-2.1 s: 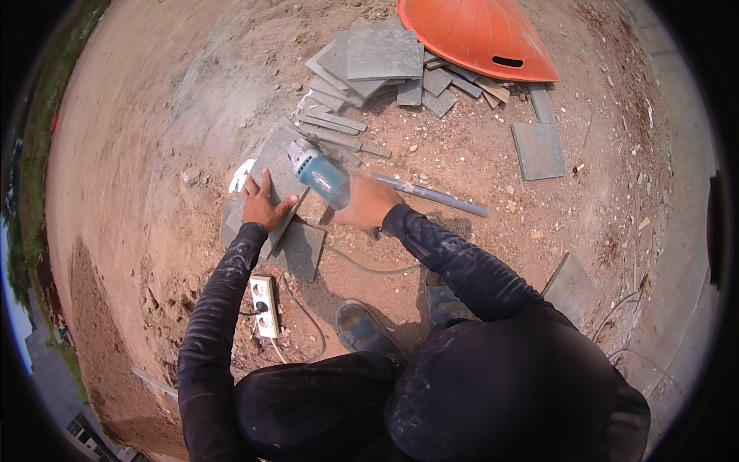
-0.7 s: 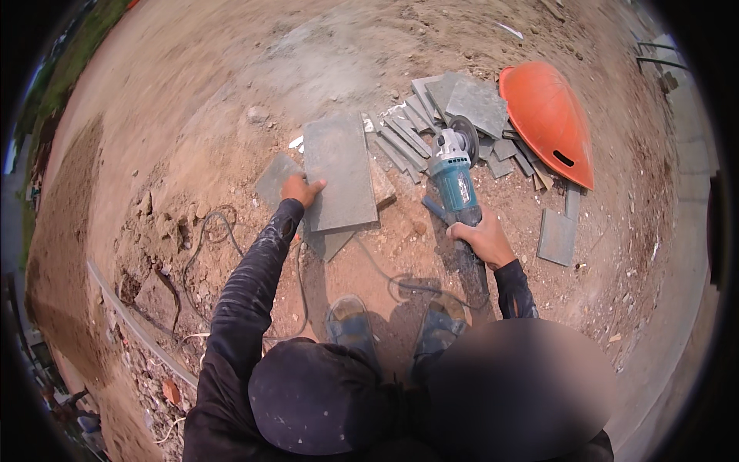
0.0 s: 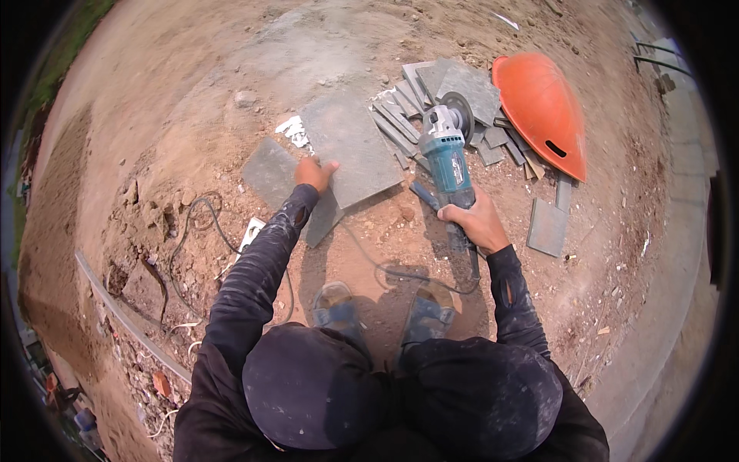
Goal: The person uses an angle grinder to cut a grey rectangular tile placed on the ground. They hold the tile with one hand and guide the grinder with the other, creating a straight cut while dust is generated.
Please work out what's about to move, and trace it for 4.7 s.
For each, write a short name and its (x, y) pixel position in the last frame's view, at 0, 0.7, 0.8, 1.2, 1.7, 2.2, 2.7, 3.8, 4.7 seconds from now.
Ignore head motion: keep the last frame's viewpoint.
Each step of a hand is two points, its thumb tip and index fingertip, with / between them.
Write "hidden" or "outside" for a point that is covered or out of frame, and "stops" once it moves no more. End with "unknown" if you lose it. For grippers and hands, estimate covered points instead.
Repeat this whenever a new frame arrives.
teal angle grinder: (448, 162) (416, 145) (403, 140) (337, 96) (332, 98) (332, 97) (333, 98) (336, 102) (336, 104)
large grey rectangular tile: (350, 150) (347, 149) (346, 149) (340, 160) stops
left hand: (336, 165)/(318, 167) (339, 168)/(317, 162) (338, 169)/(314, 158) (336, 172)/(300, 142) stops
right hand: (444, 213)/(449, 192) (420, 194)/(422, 173) (404, 187)/(408, 167) (344, 138)/(363, 120) (335, 132)/(354, 117) (335, 132)/(353, 119) (334, 131)/(355, 121) (340, 136)/(361, 123) (338, 139)/(360, 125)

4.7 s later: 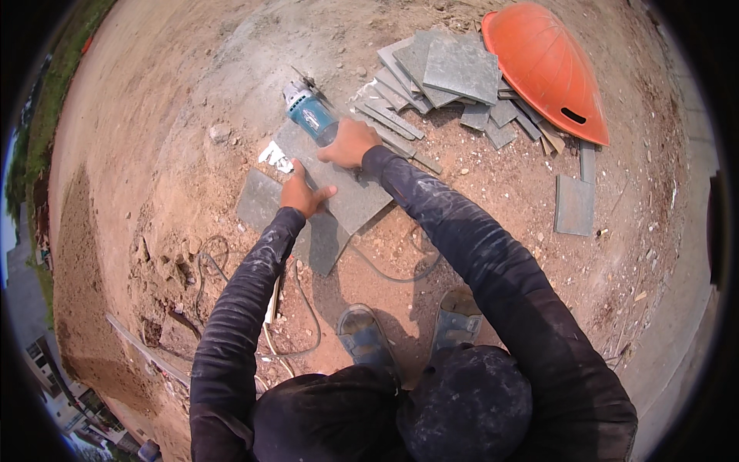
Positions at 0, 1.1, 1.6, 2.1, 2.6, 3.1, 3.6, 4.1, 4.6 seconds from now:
teal angle grinder: (312, 117) (320, 125) (327, 127) (328, 132) (334, 137) (338, 143) (346, 149) (351, 153) (354, 159)
large grey rectangular tile: (335, 177) (333, 175) (333, 173) (330, 171) (325, 168) (326, 168) (326, 163) stops
right hand: (323, 157)/(346, 131) (334, 166)/(355, 144) (340, 169)/(362, 145) (342, 175)/(365, 153) (347, 185)/(371, 161) (354, 189)/(377, 165) (358, 196)/(381, 171) (364, 203)/(386, 175) (369, 208)/(390, 181)

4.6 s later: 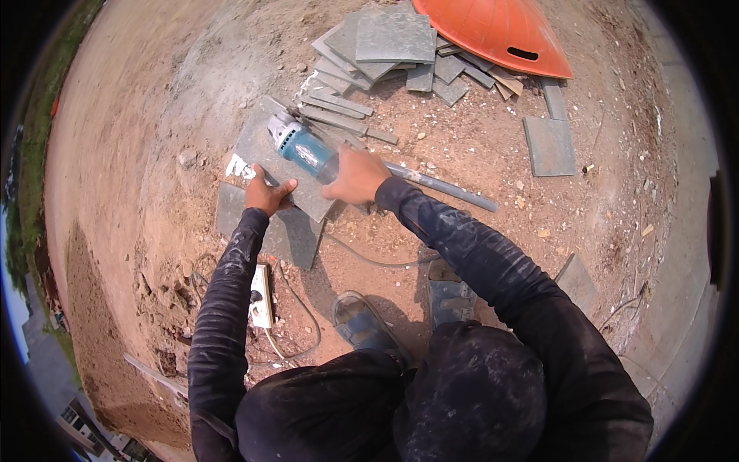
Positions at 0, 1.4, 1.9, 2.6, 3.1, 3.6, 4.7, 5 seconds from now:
teal angle grinder: (306, 150) (324, 161) (331, 165) (337, 173) (344, 177) (350, 180) (364, 190) (360, 190)
right hand: (329, 193)/(348, 163) (347, 208)/(366, 176) (355, 212)/(373, 181) (363, 218)/(381, 185) (370, 223)/(385, 186) (375, 228)/(393, 190) (388, 237)/(404, 200) (387, 237)/(398, 200)

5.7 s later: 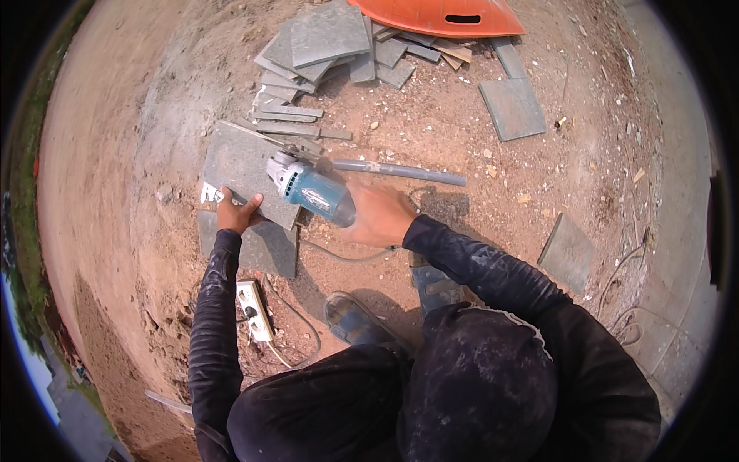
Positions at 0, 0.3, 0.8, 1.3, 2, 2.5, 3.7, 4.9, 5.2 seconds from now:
teal angle grinder: (315, 191) (316, 190) (312, 189) (293, 179) (279, 172) (268, 166) (246, 156) (236, 151) (229, 149)
left hand: (259, 195)/(227, 192) (259, 194)/(226, 192) (260, 196)/(228, 193) (266, 199)/(223, 177) (269, 200)/(230, 175) (273, 202)/(230, 174) (274, 206)/(230, 175) unknown
right hand: (349, 232)/(358, 195) (348, 231)/(356, 191) (346, 228)/(355, 190) (330, 216)/(341, 185) (313, 207)/(326, 174) (299, 203)/(316, 171) (271, 193)/(289, 158) (263, 183)/(277, 156) (258, 179)/(272, 158)

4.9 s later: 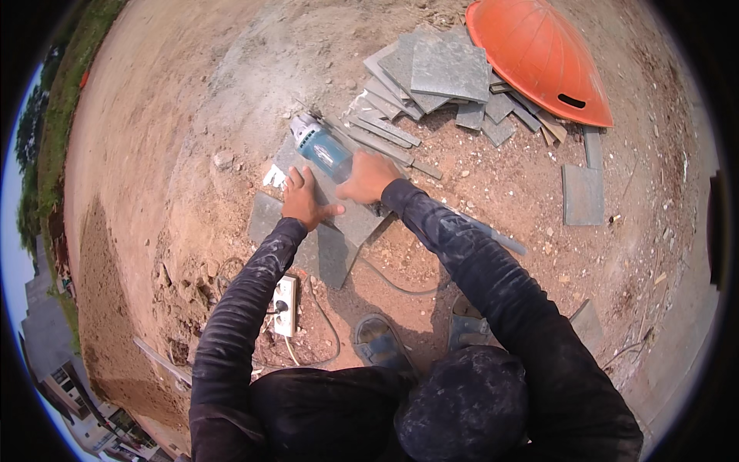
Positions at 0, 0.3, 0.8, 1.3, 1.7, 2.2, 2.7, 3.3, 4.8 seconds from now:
teal angle grinder: (324, 150) (317, 145) (314, 139) (311, 140) (312, 139) (310, 138) (308, 136) (316, 142) (339, 162)
right hand: (345, 193)/(363, 169) (340, 187)/(357, 169) (332, 181)/(347, 162) (330, 180)/(346, 159) (332, 180)/(348, 160) (329, 178)/(344, 158) (327, 176)/(342, 157) (339, 185)/(354, 163) (362, 204)/(378, 179)

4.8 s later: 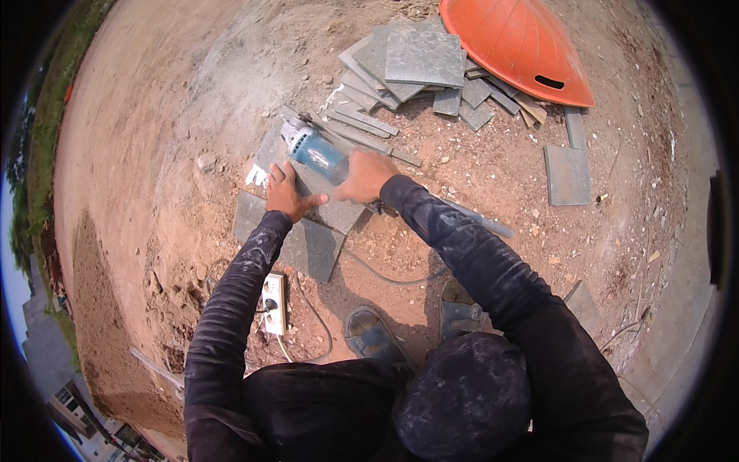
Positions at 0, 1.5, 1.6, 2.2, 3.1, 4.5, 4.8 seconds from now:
teal angle grinder: (318, 155) (329, 159) (331, 160) (326, 158) (349, 172) (364, 183) (356, 176)
right hand: (343, 196)/(358, 170) (354, 203)/(370, 178) (356, 204)/(371, 178) (353, 201)/(367, 177) (376, 218)/(392, 186) (390, 228)/(407, 199) (380, 222)/(397, 191)

